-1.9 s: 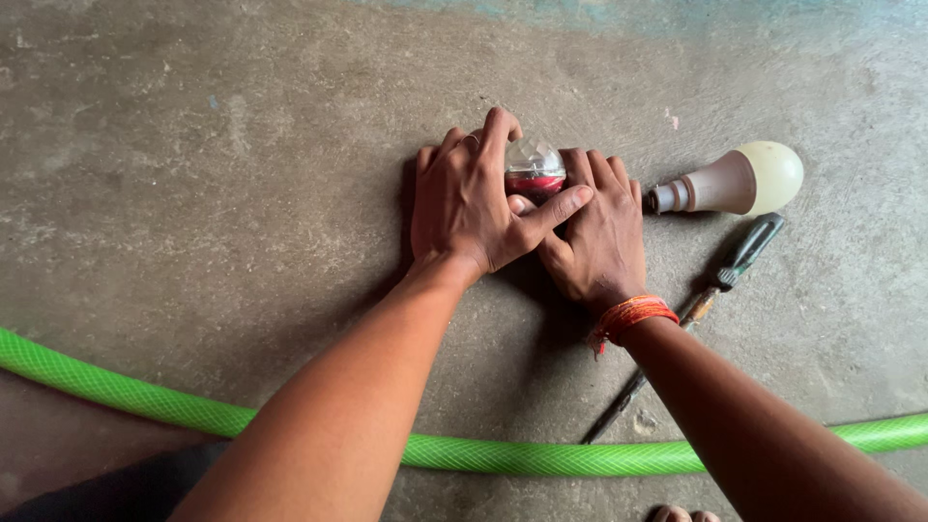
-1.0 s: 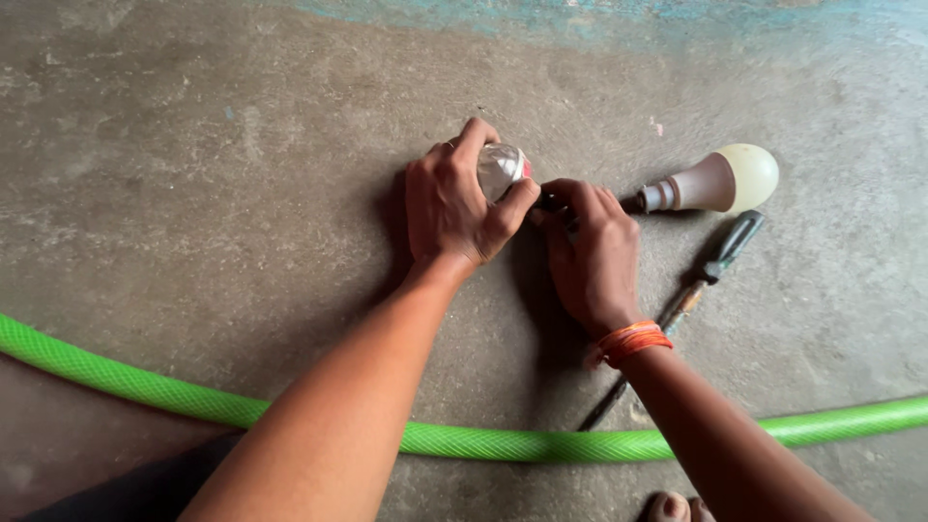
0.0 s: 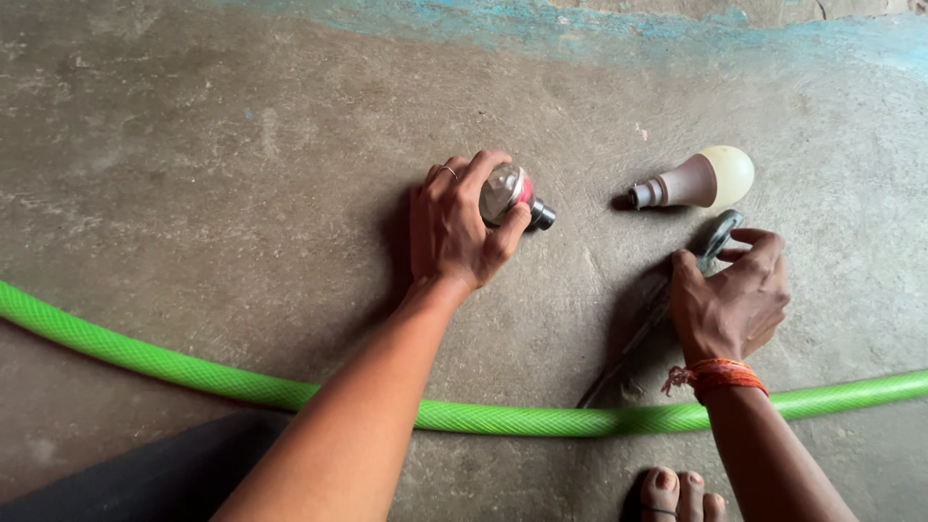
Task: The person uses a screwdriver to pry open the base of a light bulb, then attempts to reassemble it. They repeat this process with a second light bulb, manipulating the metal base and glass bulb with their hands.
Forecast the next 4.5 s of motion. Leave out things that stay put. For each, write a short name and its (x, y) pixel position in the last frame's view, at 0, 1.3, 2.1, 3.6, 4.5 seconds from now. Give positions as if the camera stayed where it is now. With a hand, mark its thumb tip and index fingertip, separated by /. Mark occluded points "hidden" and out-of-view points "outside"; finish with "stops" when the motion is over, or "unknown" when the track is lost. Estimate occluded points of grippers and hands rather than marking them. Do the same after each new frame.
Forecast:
clear bulb with red and black base: (513, 197) (515, 225) (513, 220) stops
long screwdriver with dark handle: (667, 302) (761, 204) (701, 154) (718, 139) (723, 138)
left hand: (525, 206)/(507, 166) (538, 229)/(527, 213) (530, 225)/(528, 218) (530, 226)/(533, 206) (532, 224)/(537, 204)
right hand: (681, 251)/(741, 244) (900, 140)/(888, 132) (795, 66)/(804, 50) (821, 54)/(849, 30) (824, 55)/(856, 38)

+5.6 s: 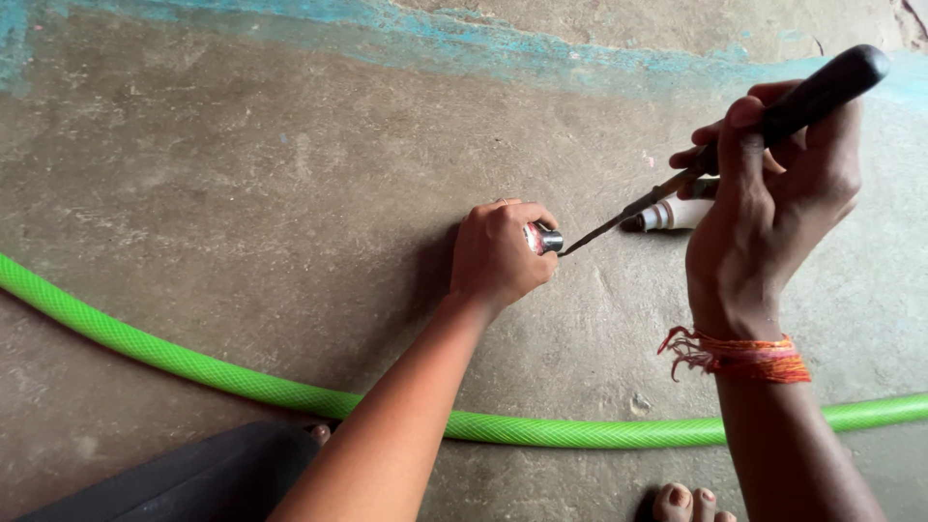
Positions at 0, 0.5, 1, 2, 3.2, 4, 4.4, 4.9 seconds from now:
long screwdriver with dark handle: (689, 174) (707, 225) (626, 326) (657, 312) stops
left hand: (546, 243)/(551, 227) (537, 245)/(537, 229) (535, 260)/(515, 219) (539, 275)/(535, 216) (548, 272)/(519, 220) (549, 261)/(525, 205) (542, 263)/(548, 189) (540, 255)/(538, 185)
right hand: (751, 96)/(758, 101) (789, 182)/(773, 200) (661, 283)/(692, 320) (554, 275)/(562, 231) (550, 283)/(564, 244) (560, 268)/(567, 233) (557, 261)/(569, 234) (556, 258)/(566, 229)

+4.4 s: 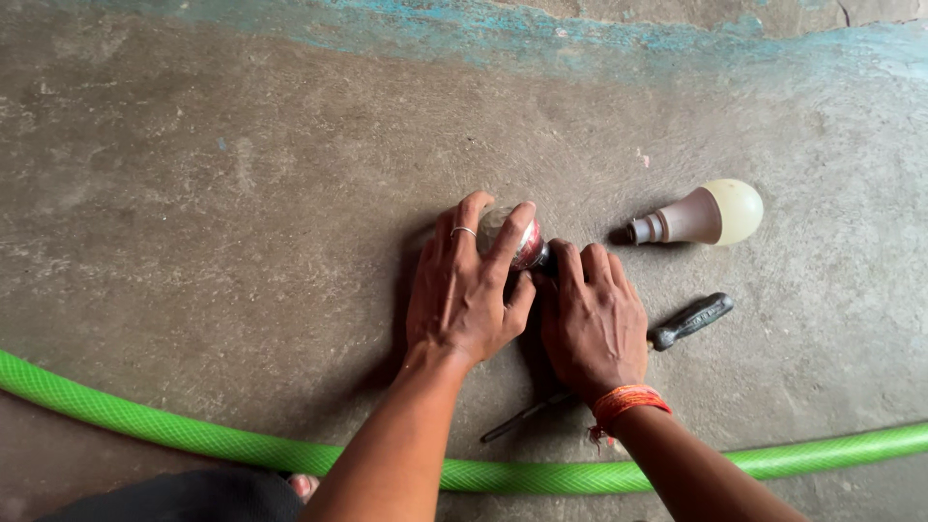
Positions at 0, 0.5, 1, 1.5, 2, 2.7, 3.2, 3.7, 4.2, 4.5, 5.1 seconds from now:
left hand: (522, 280)/(528, 201) (520, 271)/(516, 194) (518, 268)/(516, 192) stops
right hand: (539, 280)/(553, 248) (538, 276)/(550, 242) (543, 282)/(551, 244) (546, 272)/(557, 242) (547, 267)/(561, 241) stops

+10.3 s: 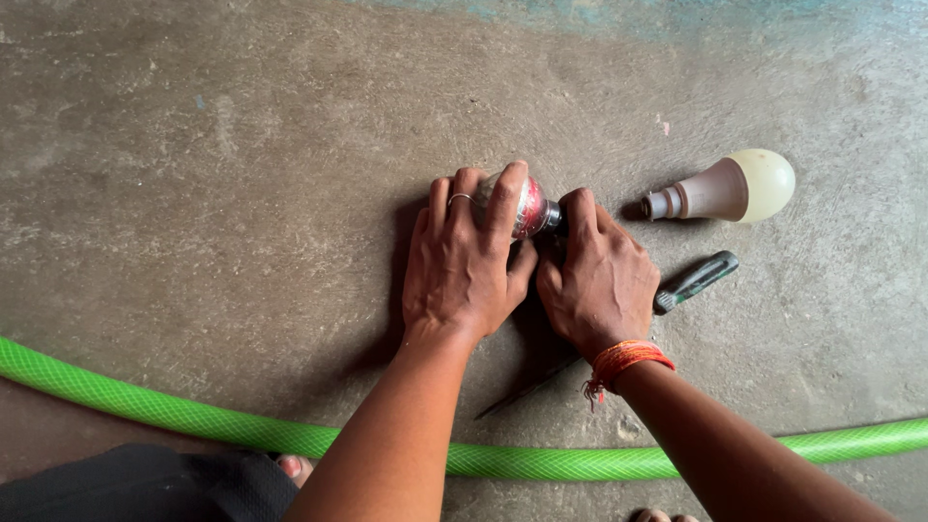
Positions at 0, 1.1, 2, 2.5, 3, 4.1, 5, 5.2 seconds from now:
clear bulb with red and black base: (525, 207) (531, 197) (537, 174) (535, 185) (543, 188) (649, 71) hidden hidden
left hand: (523, 246)/(518, 158) (526, 240)/(493, 137) (542, 217)/(496, 115) (530, 195)/(502, 131) (526, 198)/(507, 154) (637, 14)/(615, 25) unknown
right hand: (543, 245)/(568, 219) (552, 219)/(572, 189) (562, 212)/(579, 167) (561, 218)/(576, 172) (558, 228)/(588, 178) (709, 108)/(714, 68) unknown

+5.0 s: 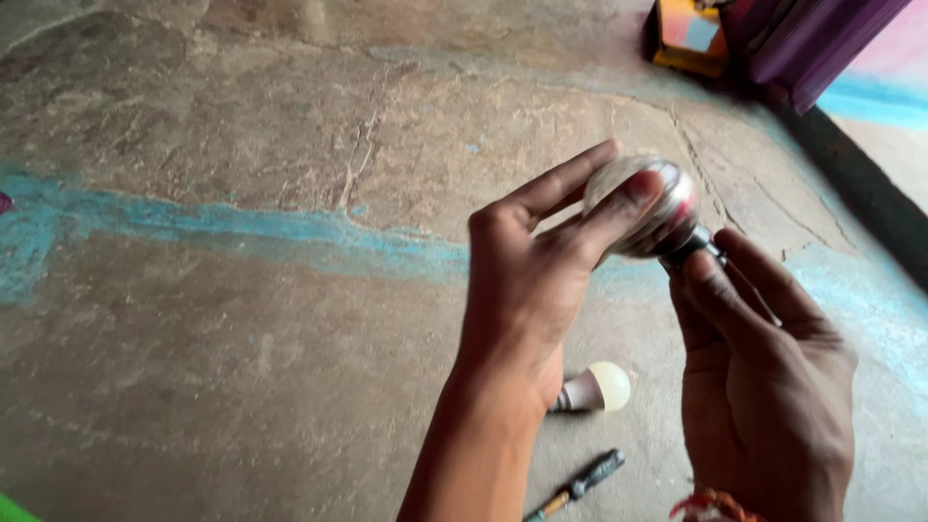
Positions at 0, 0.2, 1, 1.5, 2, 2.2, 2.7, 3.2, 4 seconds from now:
clear bulb with red and black base: (655, 212) (631, 194) (617, 268) (602, 295) (619, 306) (632, 312) (609, 289) (542, 284) (618, 295)
left hand: (668, 188)/(623, 155) (634, 189)/(583, 145) (718, 257)/(667, 196) (659, 288)/(643, 260) (644, 206)/(635, 166) (633, 195)/(578, 154) (655, 224)/(621, 224) (601, 249)/(555, 210) (637, 263)/(567, 230)
right hand: (715, 261)/(718, 228) (714, 252)/(718, 203) (750, 284)/(678, 275) (728, 285)/(644, 335) (743, 281)/(657, 312) (759, 297)/(659, 342) (765, 269)/(736, 291) (669, 412)/(696, 276) (697, 345)/(729, 276)

